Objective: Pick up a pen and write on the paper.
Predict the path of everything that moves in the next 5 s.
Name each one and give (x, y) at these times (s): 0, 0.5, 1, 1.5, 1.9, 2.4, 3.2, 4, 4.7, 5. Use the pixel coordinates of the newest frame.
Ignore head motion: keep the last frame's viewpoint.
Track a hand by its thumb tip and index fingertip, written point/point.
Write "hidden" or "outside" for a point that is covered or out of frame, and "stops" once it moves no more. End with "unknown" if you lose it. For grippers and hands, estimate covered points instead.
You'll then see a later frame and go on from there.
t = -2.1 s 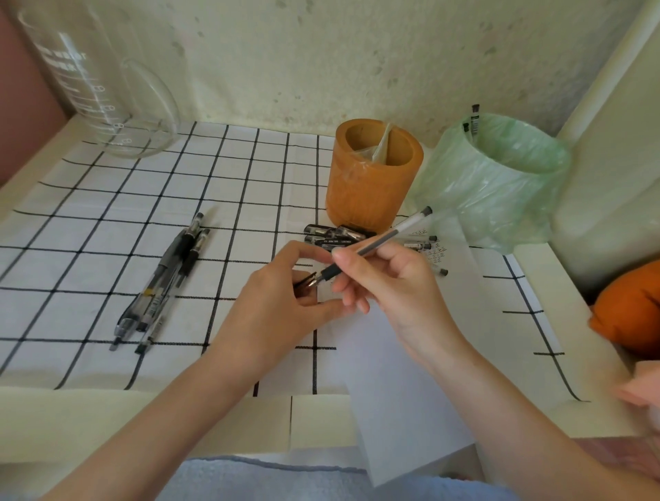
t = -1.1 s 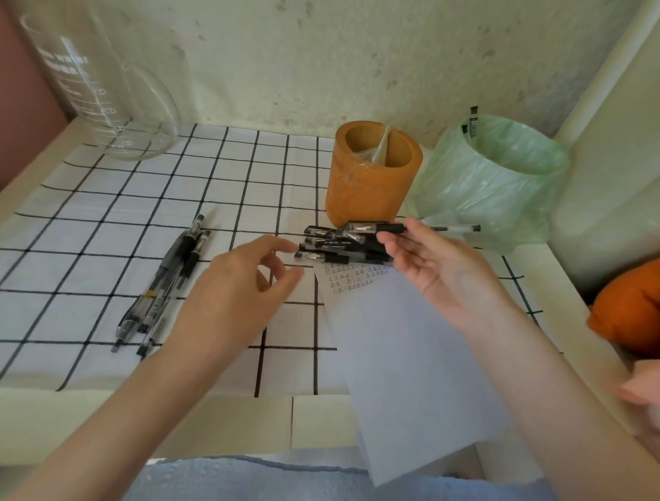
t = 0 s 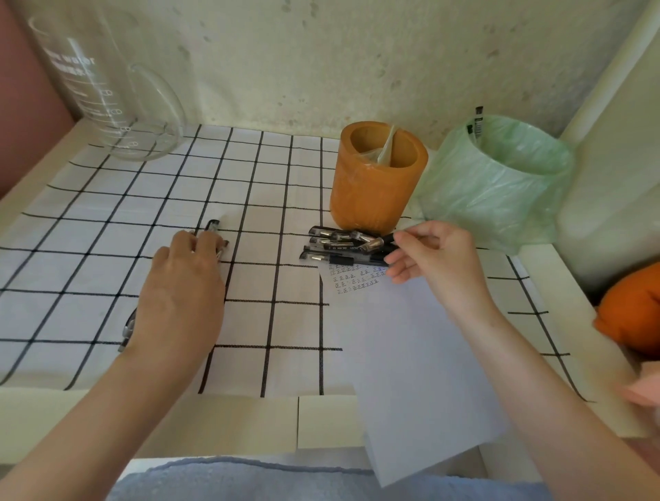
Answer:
clear gel pen with black grip and cap: (222, 251) (227, 262) (286, 299) (432, 235) (414, 253) (408, 264) (459, 238) (443, 248) stops
left hand: (204, 274)/(211, 245) (221, 273)/(215, 249) (294, 256)/(290, 226) (332, 267)/(337, 243) (356, 293)/(351, 292) (354, 292)/(372, 307) (377, 348)/(378, 307) (368, 348)/(370, 291) stops
right hand: (398, 234)/(397, 240) (399, 232)/(393, 236) (376, 238)/(364, 225) (359, 257)/(351, 259) (352, 255)/(354, 274) (349, 269)/(386, 281) (418, 225)/(399, 236) (398, 247)/(410, 272) stops

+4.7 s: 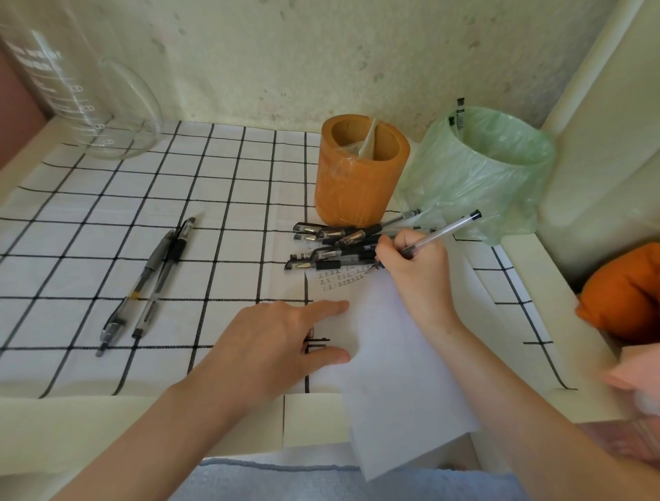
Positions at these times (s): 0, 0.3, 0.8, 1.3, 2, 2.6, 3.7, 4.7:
clear gel pen with black grip and cap: (425, 241) (423, 241) (422, 242) (425, 240) (408, 247) (397, 253) (374, 255) (354, 230)
clear gel pen with black grip and cap: (165, 278) (165, 278) (165, 278) (165, 278) (165, 278) (165, 278) (165, 278) (182, 233)
left hand: (354, 342)/(355, 285) (353, 342)/(354, 285) (353, 342)/(354, 285) (352, 345)/(353, 288) (342, 305)/(333, 225) (350, 304)/(335, 223) (317, 279)/(320, 300) (198, 284)/(200, 261)
right hand: (381, 241)/(394, 266) (382, 245)/(398, 267) (379, 242)/(395, 266) (382, 244)/(404, 263) (350, 236)/(373, 266) (338, 249)/(361, 275) (343, 263)/(346, 267) (392, 220)/(414, 205)

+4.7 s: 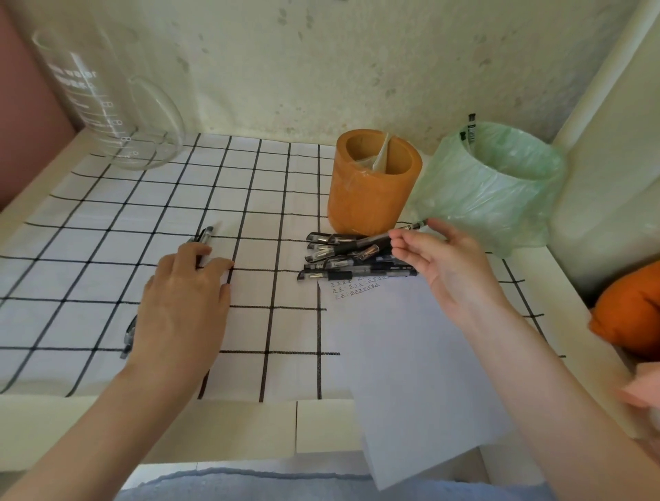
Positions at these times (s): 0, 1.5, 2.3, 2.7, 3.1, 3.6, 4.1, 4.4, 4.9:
clear gel pen with black grip and cap: (202, 242) (382, 262) (394, 274) (397, 278) (398, 277) (466, 245) (447, 251) (442, 250) (437, 252)
left hand: (215, 290)/(217, 268) (361, 301)/(362, 295) (360, 289)/(375, 304) (368, 297)/(373, 312) (367, 297)/(377, 311) (375, 355)/(381, 309) (374, 360)/(375, 297) (369, 355)/(373, 293) (367, 354)/(370, 294)
right hand: (404, 232)/(426, 217) (338, 282)/(350, 279) (352, 277)/(373, 289) (353, 285)/(380, 294) (353, 284)/(380, 292) (423, 232)/(400, 241) (392, 237)/(393, 263) (397, 252)/(397, 275) (392, 250)/(406, 277)

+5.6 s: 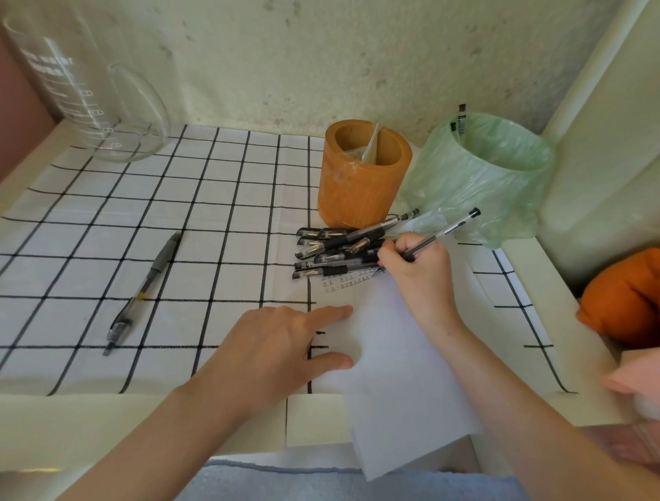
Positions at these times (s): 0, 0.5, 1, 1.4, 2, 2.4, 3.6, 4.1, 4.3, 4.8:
clear gel pen with black grip and cap: (427, 242) (427, 242) (427, 241) (429, 242) (426, 244) (443, 239) (374, 264) (373, 268) (368, 256) (368, 219)
left hand: (359, 348)/(360, 288) (357, 346)/(358, 287) (358, 348)/(359, 288) (358, 346)/(360, 288) (357, 348)/(358, 288) (351, 321)/(360, 273) (334, 296)/(329, 314) (332, 295)/(328, 311) (333, 284)/(327, 306) (292, 272)/(295, 252)
right hand: (385, 247)/(399, 270) (383, 246)/(399, 270) (386, 252)/(404, 270) (385, 245)/(397, 268) (384, 243)/(401, 270) (392, 234)/(393, 260) (338, 268)/(352, 282) (332, 277)/(343, 285) (341, 259)/(330, 267) (406, 204)/(401, 205)

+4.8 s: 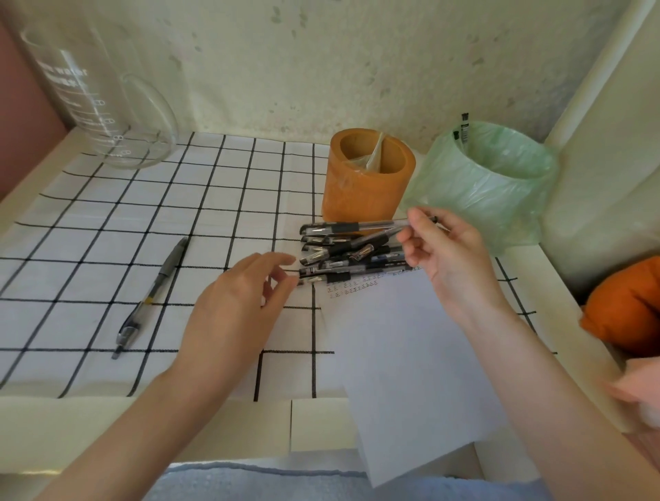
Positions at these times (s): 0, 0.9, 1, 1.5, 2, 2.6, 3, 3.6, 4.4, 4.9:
clear gel pen with black grip and cap: (390, 242) (390, 242) (390, 242) (390, 242) (390, 242) (390, 242) (390, 242) (390, 242) (412, 284) (397, 276)
clear gel pen with black grip and cap: (371, 225) (352, 250) stops
gray retractable pen: (151, 297) (169, 261) (160, 266) (200, 281) (316, 314) (464, 240) (452, 255) (470, 262) (431, 278) (410, 274)
white sheet of paper with writing: (403, 351) (403, 351) (403, 351) (403, 351) (403, 351) (412, 350) (411, 351) (413, 352) (419, 353) (405, 364)
left hand: (296, 278)/(299, 258) (191, 296)/(198, 267) (178, 299)/(182, 269) (206, 285)/(223, 273) (323, 285)/(300, 258) (360, 333)/(369, 327) (372, 327)/(374, 298) (388, 347)/(380, 301) (408, 405)/(399, 299) (400, 410)/(387, 336)
right hand: (409, 211)/(405, 213) (382, 235)/(368, 228) (383, 234)/(369, 227) (378, 237)/(363, 233) (330, 295)/(302, 267) (432, 221)/(413, 221) (465, 195)/(439, 221) (510, 189)/(486, 234) (405, 301)/(398, 287) (384, 288)/(395, 270)

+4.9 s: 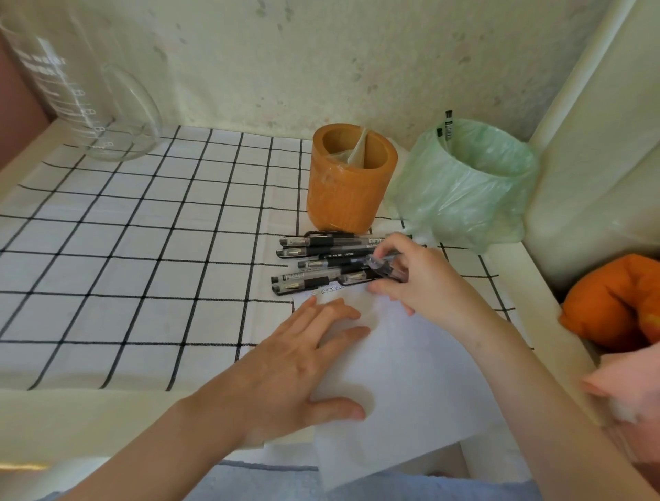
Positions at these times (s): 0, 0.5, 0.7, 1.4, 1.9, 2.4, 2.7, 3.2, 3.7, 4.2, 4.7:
clear gel pen with black grip and cap: (379, 272) (357, 258) (357, 261) hidden hidden hidden hidden hidden hidden hidden hidden
gray retractable pen: (388, 269) (375, 256) (375, 264) (423, 252) (422, 249) (416, 248) stops
left hand: (374, 403)/(365, 331) (376, 413)/(383, 339) (364, 375)/(366, 326) (351, 342)/(346, 300) (349, 343)/(355, 301) stops
right hand: (366, 283)/(377, 266) (350, 269)/(370, 248) (353, 277)/(372, 253) (378, 245)/(376, 253) (364, 245)/(381, 273) (373, 252)/(393, 274) (372, 251)/(390, 274) (373, 256)/(392, 276) (371, 254)/(391, 276) (373, 257)/(393, 275) (369, 249)/(387, 275)

